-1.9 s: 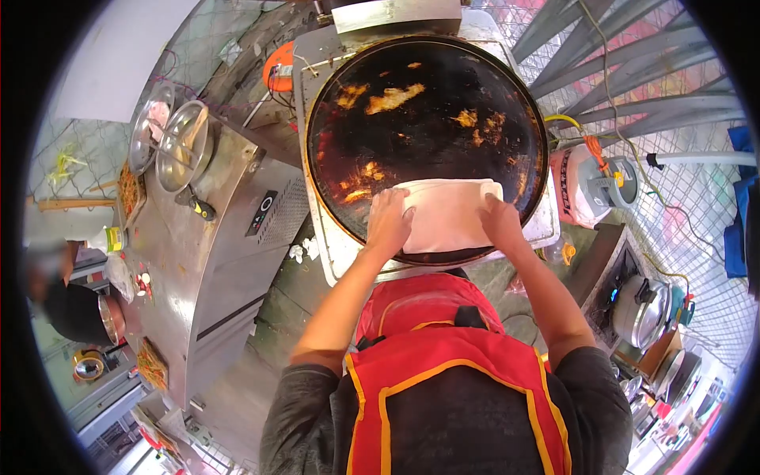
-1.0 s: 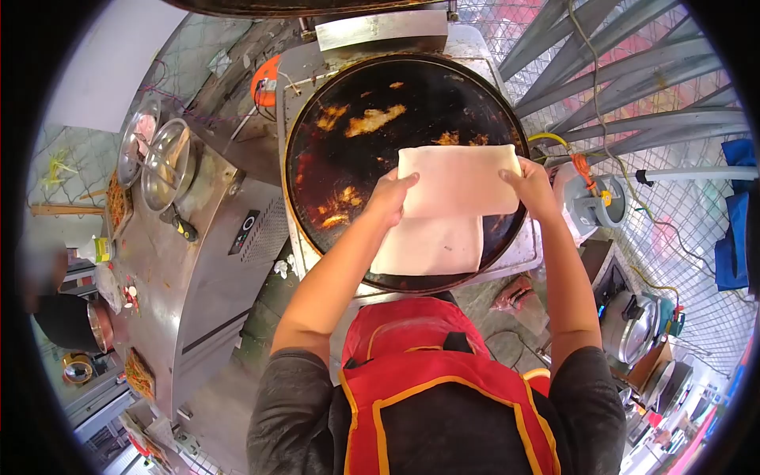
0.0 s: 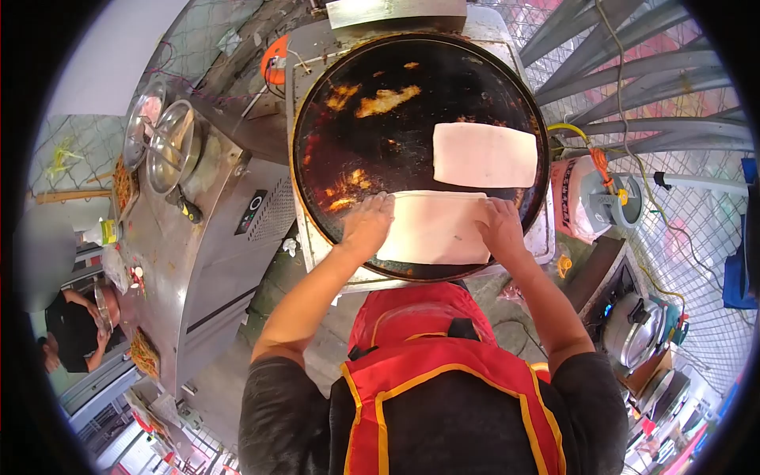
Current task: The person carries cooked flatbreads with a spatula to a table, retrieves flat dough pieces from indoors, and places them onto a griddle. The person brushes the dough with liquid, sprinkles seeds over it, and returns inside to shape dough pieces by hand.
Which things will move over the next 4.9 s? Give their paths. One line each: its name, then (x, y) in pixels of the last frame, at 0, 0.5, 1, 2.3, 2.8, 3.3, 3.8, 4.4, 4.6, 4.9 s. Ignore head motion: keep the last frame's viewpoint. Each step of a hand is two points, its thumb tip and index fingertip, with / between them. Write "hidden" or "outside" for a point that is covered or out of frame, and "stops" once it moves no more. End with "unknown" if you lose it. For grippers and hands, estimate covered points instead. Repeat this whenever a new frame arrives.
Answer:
flat rectangular dough piece: (433, 227) (434, 226) (438, 228) (369, 154) stops
left hand: (390, 215)/(390, 200) (399, 229)/(392, 217) (417, 247)/(409, 242) (393, 216)/(390, 197) (400, 222)/(395, 205) (413, 223)/(412, 211) (414, 224)/(410, 225) (396, 232)/(394, 232) (412, 237)/(410, 236) (405, 235)/(402, 231)
right hand: (480, 222)/(485, 202) (458, 242)/(472, 230) (452, 252)/(460, 248) (485, 216)/(488, 195) (481, 230)/(481, 219) (440, 240)/(442, 221) (415, 217)/(407, 210) (411, 219)/(406, 218) (411, 223)/(405, 219) (427, 223)/(426, 215)

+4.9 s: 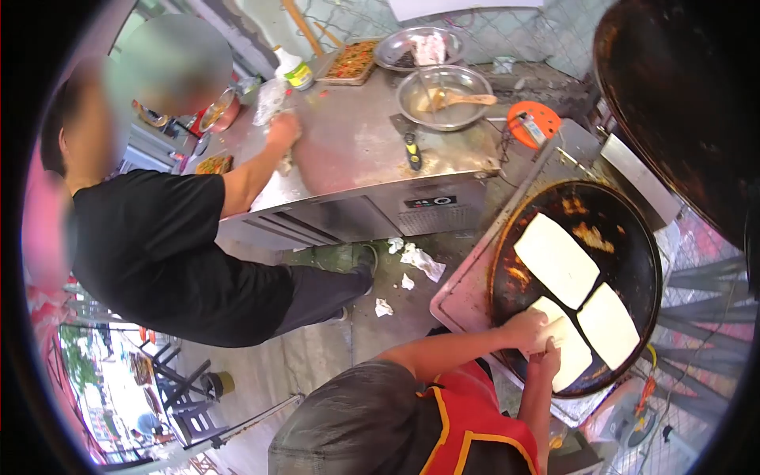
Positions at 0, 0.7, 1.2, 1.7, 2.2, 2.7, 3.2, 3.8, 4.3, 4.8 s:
flat rectangular dough piece: (559, 342) (604, 409) (579, 354) (619, 296) (620, 269) (619, 252) stops
left hand: (543, 335)/(541, 331) (592, 378)/(597, 366) (600, 367)/(612, 354) (604, 255)/(620, 266) (607, 235)/(607, 241) (607, 243)/(615, 223) (596, 267)/(607, 243) (548, 330)/(567, 306) (520, 322)/(524, 295) (418, 296)/(419, 279)
right hand: (552, 338)/(551, 332) (630, 421)/(632, 412) (621, 370)/(638, 361) (649, 326)/(645, 312) (648, 288)/(645, 281) (632, 264)/(646, 252) (614, 300)/(631, 280) (566, 346)/(582, 323) (595, 298)/(607, 278) (521, 159)/(524, 145)

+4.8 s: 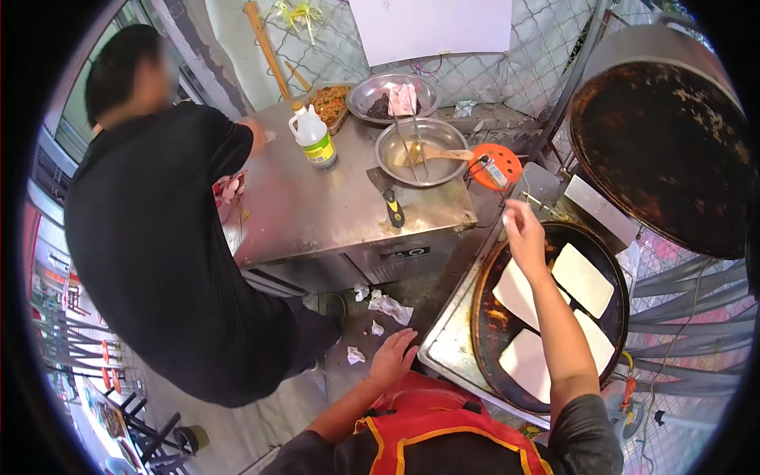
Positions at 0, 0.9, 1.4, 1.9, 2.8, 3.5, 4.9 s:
wooden-handled pastry brush: (435, 153) (435, 153) (435, 153) (435, 153) (435, 153) (435, 153) (496, 174)
left hand: (415, 350)/(413, 334) (364, 298)/(367, 287) (401, 286)/(407, 277) (387, 254)/(390, 243) (370, 246)/(372, 233) (372, 256)/(373, 244) (393, 280)/(397, 272)
right hand: (508, 218)/(509, 204) (452, 205)/(453, 195) (459, 297)/(459, 287) (451, 185)/(452, 181) (412, 163)/(420, 164) (415, 162)/(426, 162) (516, 179)/(513, 178)

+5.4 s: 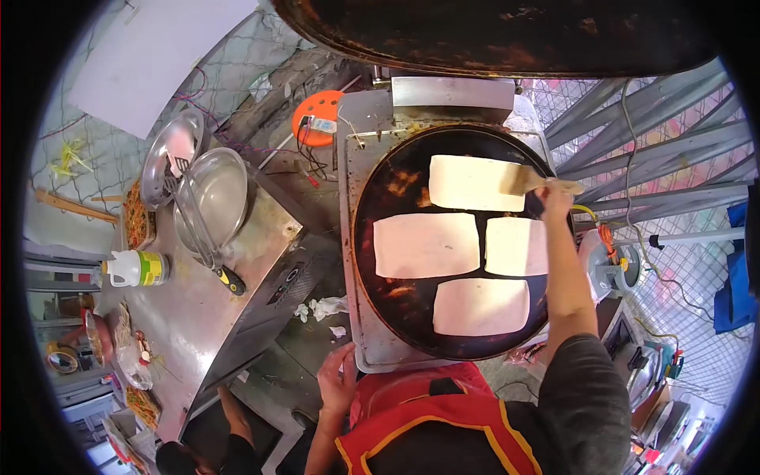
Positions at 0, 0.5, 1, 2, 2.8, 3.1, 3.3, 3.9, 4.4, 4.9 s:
wooden-handled pastry brush: (534, 182) (435, 173) (477, 191) (236, 175) (509, 229) (367, 263) (429, 264) (354, 258) (229, 181) (277, 175)
left hand: (348, 356)/(350, 348) (354, 351)/(357, 343) (347, 351)/(350, 342) (270, 385)/(267, 376) (351, 372)/(351, 361) (349, 376)/(349, 364) (350, 375)/(350, 364) (337, 381)/(336, 369) (284, 388)/(279, 378) (290, 383)/(287, 372)
right hand: (546, 178)/(545, 178) (438, 178)/(437, 175) (476, 196)/(473, 191) (231, 171)/(233, 169) (509, 228)/(508, 220) (372, 273)/(368, 266) (434, 267)/(431, 261) (361, 274)/(356, 267) (217, 184)/(222, 178) (293, 169)/(290, 168)

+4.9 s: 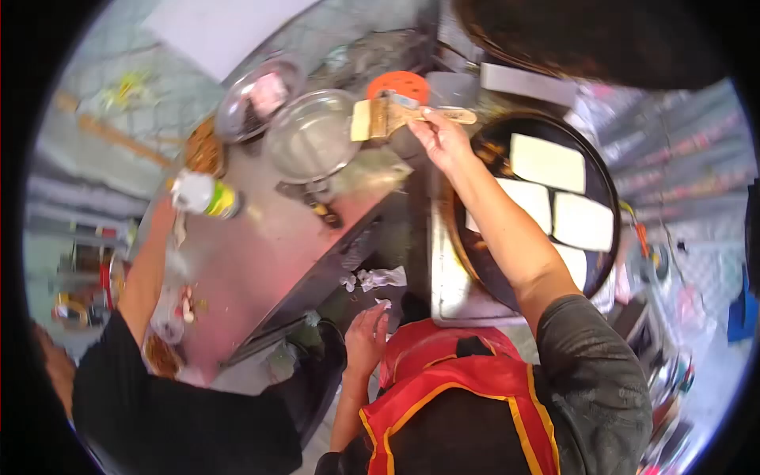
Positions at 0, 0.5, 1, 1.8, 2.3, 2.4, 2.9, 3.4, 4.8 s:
wooden-handled pastry brush: (401, 116) (609, 229) (560, 218) (579, 209) (412, 106) (363, 108) (379, 119) (564, 266) (510, 261)
left hand: (384, 319)/(383, 307) (479, 303)/(482, 292) (502, 304)/(505, 293) (483, 312)/(487, 300) (423, 324)/(421, 313) (404, 331)/(401, 319) (375, 332)/(373, 322) (429, 326)/(433, 315) (473, 341)/(476, 331)
right hand: (426, 111)/(419, 111) (621, 228)/(620, 225) (580, 221)/(578, 217) (594, 208)/(591, 209) (430, 98)/(426, 96) (368, 103)/(365, 105) (402, 110)/(397, 111) (587, 271)/(585, 265) (534, 276)/(532, 269)

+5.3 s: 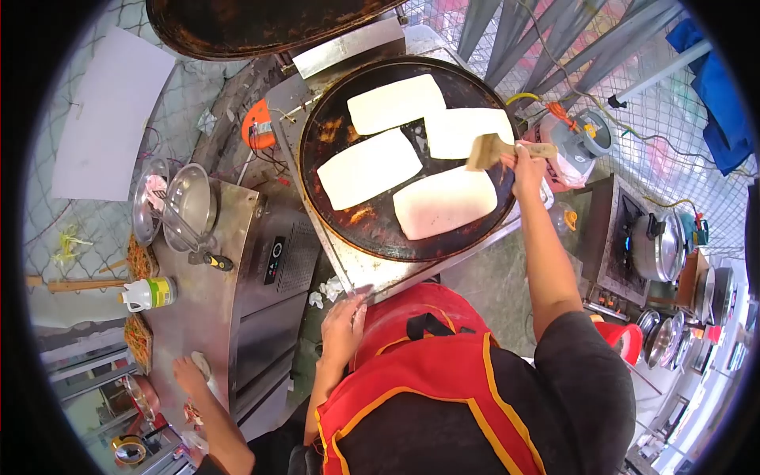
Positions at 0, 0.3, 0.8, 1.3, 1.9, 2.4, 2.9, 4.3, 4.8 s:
wooden-handled pastry brush: (503, 151) (463, 137) (453, 133) (472, 149) (238, 161) (192, 200) (141, 246) stops
left hand: (363, 310)/(361, 298) (367, 310)/(365, 300) (366, 311)/(364, 301) (369, 307)/(366, 297) (322, 322)/(319, 312) (222, 330)/(216, 322) (205, 343)/(195, 340) (199, 342)/(194, 337) (201, 332)/(196, 324)
right hand: (517, 147)/(514, 144) (477, 132)/(475, 131) (465, 127)/(463, 125) (485, 139)/(483, 138) (271, 129)/(264, 131) (201, 176)/(206, 174) (136, 225)/(136, 225) (151, 223)/(150, 222) (133, 209)/(133, 209)

